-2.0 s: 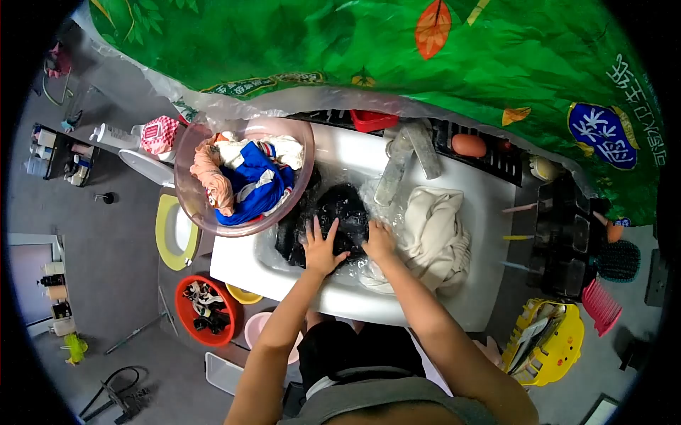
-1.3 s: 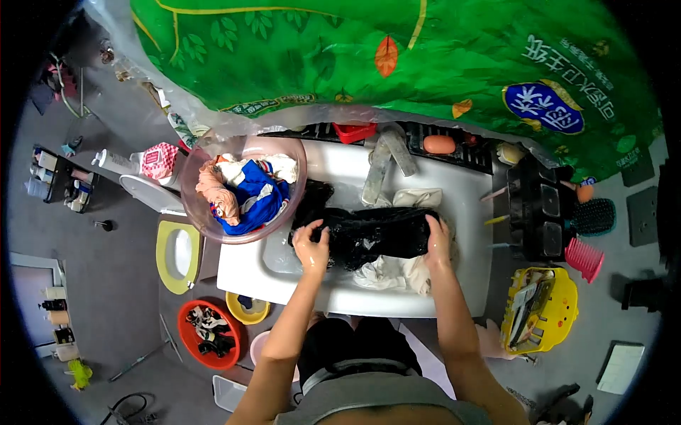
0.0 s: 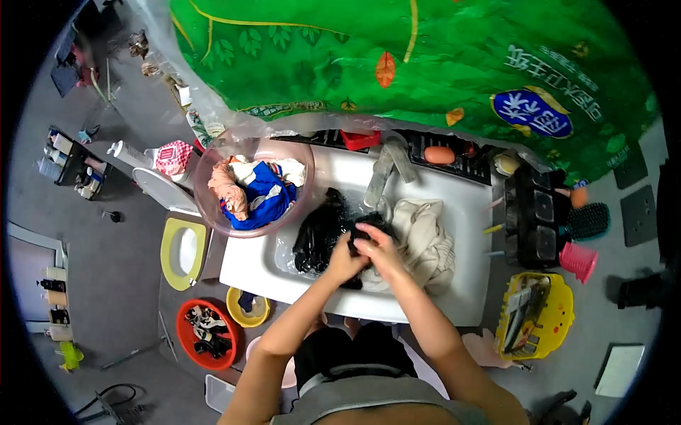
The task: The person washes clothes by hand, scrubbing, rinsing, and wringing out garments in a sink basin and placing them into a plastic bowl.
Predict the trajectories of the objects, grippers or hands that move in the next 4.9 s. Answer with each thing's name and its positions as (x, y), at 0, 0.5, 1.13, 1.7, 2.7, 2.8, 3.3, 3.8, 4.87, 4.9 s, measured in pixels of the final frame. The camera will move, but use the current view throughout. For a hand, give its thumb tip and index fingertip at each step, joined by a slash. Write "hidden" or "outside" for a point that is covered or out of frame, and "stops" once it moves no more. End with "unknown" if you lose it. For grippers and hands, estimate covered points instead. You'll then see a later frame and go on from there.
black garment: (367, 234) (353, 221) (357, 234) (355, 237) (360, 243) (360, 244) (351, 224) (356, 257) (275, 242) (267, 235)
left hand: (367, 256)/(355, 232) (351, 232)/(355, 203) (353, 255)/(349, 231) (347, 247)/(341, 239) (352, 229)/(362, 233) (349, 229)/(358, 233) (353, 234)/(365, 236) (346, 256)/(381, 251) (278, 260)/(278, 243) (268, 256)/(269, 241)
right hand: (363, 240)/(361, 226) (347, 237)/(374, 209) (358, 251)/(357, 232) (356, 242)/(357, 235) (387, 261)/(391, 253) (368, 274)/(383, 246) (353, 271)/(350, 271) (375, 245)/(359, 237) (316, 194)/(317, 198) (312, 191)/(315, 195)

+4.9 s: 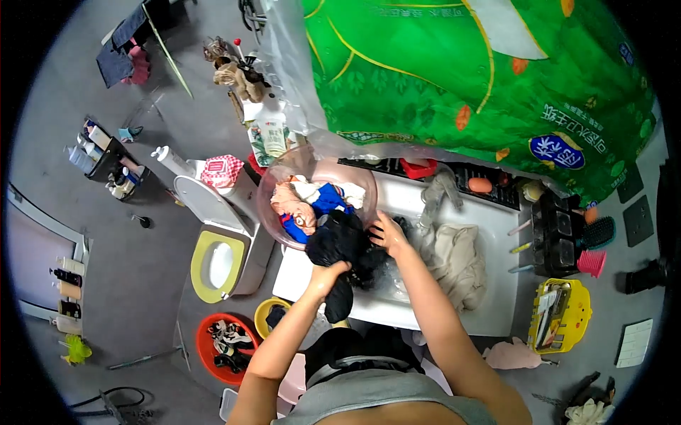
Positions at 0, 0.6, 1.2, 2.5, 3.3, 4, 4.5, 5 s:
black garment: (336, 250) (333, 182) stops
black garment: (368, 263) (368, 263) (368, 263) (414, 260) (406, 263) (410, 269) (423, 264) (404, 265)
left hand: (348, 265)/(346, 253) (312, 197)/(313, 193) (390, 283)/(399, 278) (385, 243)/(378, 250) (395, 252)/(389, 250) (387, 271)/(386, 268) (395, 263)/(398, 260) (386, 259)/(383, 254)
right hand: (378, 212)/(376, 217) (352, 243)/(350, 245) (391, 279)/(391, 272) (433, 258)/(432, 257) (420, 263)/(425, 262) (402, 263)/(412, 272) (447, 238)/(445, 240) (395, 262)/(398, 257)

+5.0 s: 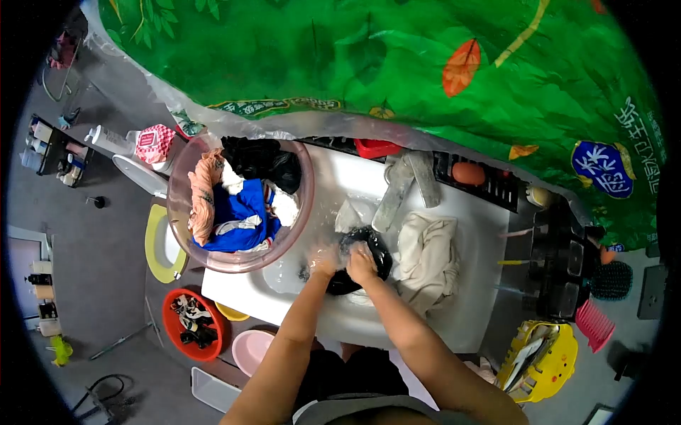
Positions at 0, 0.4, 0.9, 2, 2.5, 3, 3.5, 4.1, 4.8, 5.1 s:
black garment: (356, 262) (341, 267) (381, 244) (362, 270) (357, 273) (351, 257) (349, 272) (351, 294) (336, 303) (278, 263)
left hand: (335, 252)/(334, 243) (363, 278)/(356, 256) (393, 336)/(391, 313) (335, 264)/(365, 260) (337, 267)/(349, 263) (338, 259)/(351, 255) (335, 256)/(359, 258) (357, 288)/(377, 289) (344, 301)/(338, 279) (246, 253)/(233, 222)
right hand: (347, 256)/(352, 249) (358, 277)/(366, 270) (340, 282)/(387, 247) (362, 297)/(363, 281) (363, 310)/(371, 288) (348, 300)/(352, 283) (347, 304)/(335, 298) (375, 275)/(353, 259) (337, 261)/(337, 263) (308, 246)/(313, 230)

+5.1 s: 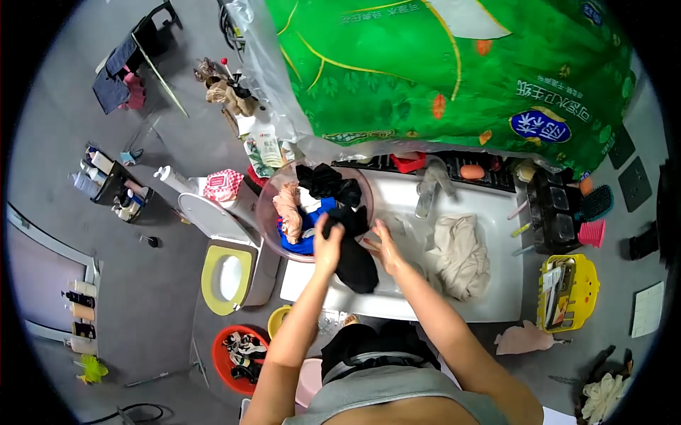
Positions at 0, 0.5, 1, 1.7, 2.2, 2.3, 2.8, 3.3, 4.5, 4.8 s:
black garment: (352, 253) (322, 203) stops
white garment: (402, 236) (414, 263) (422, 255) (407, 265) (416, 255) (415, 257) (401, 257) (414, 270) (423, 248) (428, 235)
left hand: (341, 227)/(327, 214) (355, 248)/(356, 238) (396, 253)/(391, 253) (393, 254)/(383, 236) (433, 260)/(437, 255) (434, 259)/(438, 257) (386, 249)/(384, 235) (403, 268)/(396, 264) (400, 240)/(398, 231) (419, 231)/(418, 218)
right hand: (379, 222)/(376, 222) (419, 251)/(425, 244) (449, 243)/(449, 242) (411, 262)/(412, 248) (421, 237)/(418, 239) (424, 243)/(417, 246) (405, 254)/(405, 239) (424, 267)/(427, 265) (445, 238)/(444, 231) (439, 241)/(445, 220)

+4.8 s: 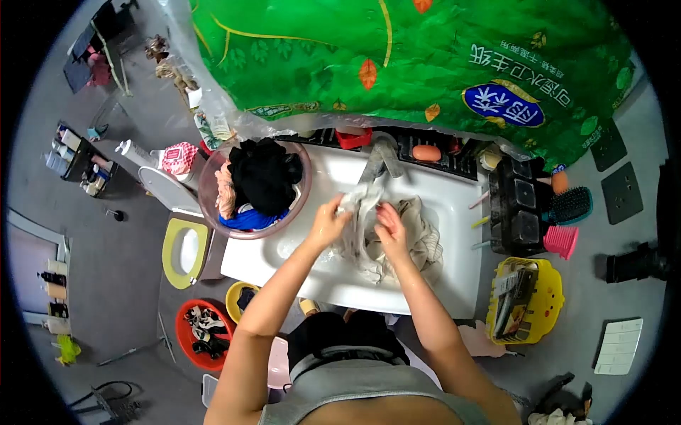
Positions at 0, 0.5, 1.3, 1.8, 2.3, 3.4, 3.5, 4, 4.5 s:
white garment: (362, 218) (345, 193) (351, 249) (342, 237) (341, 232) (327, 260) (326, 266) (323, 275) (314, 274)
left hand: (349, 214)/(350, 199) (328, 202)/(325, 187) (330, 232)/(349, 227) (341, 224)/(350, 223) (335, 220)/(347, 223) (331, 261)/(337, 259) (336, 261)/(337, 256) (338, 253)/(341, 253) (336, 260)/(339, 257)
right hand: (374, 225)/(383, 203) (344, 237)/(351, 228) (352, 249)/(347, 257) (352, 263)/(368, 234) (341, 254)/(330, 252) (328, 227)/(326, 221) (324, 233)/(324, 220) (315, 224)/(318, 228) (312, 243)/(308, 235)

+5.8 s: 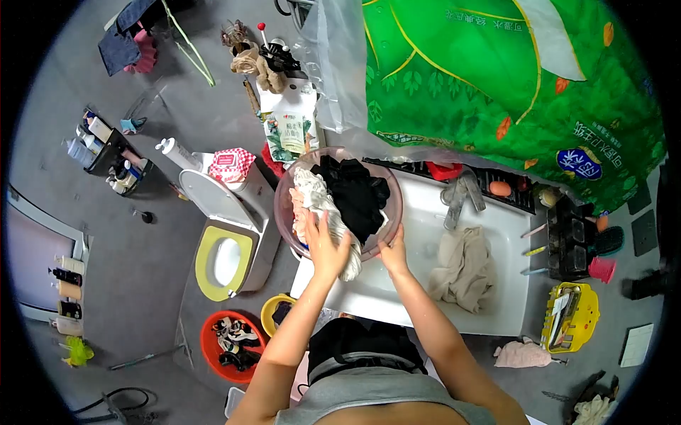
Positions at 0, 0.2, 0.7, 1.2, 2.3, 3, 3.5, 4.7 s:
cream garment: (463, 268) (463, 268) (465, 260) (446, 260) (453, 258) (446, 265) stops
left hand: (345, 233)/(324, 212) (347, 253)/(347, 239) (440, 277)/(437, 260) (413, 267)/(407, 258) (421, 251)/(419, 260) (434, 264)/(429, 256) (425, 235)/(425, 244) (433, 245)/(430, 246)
right hand: (380, 240)/(400, 223) (392, 243)/(401, 232) (464, 271)/(479, 262) (478, 268)/(481, 257) (433, 275)/(438, 272) (437, 255)/(444, 249) (447, 255)/(452, 254) (479, 246)/(483, 244)

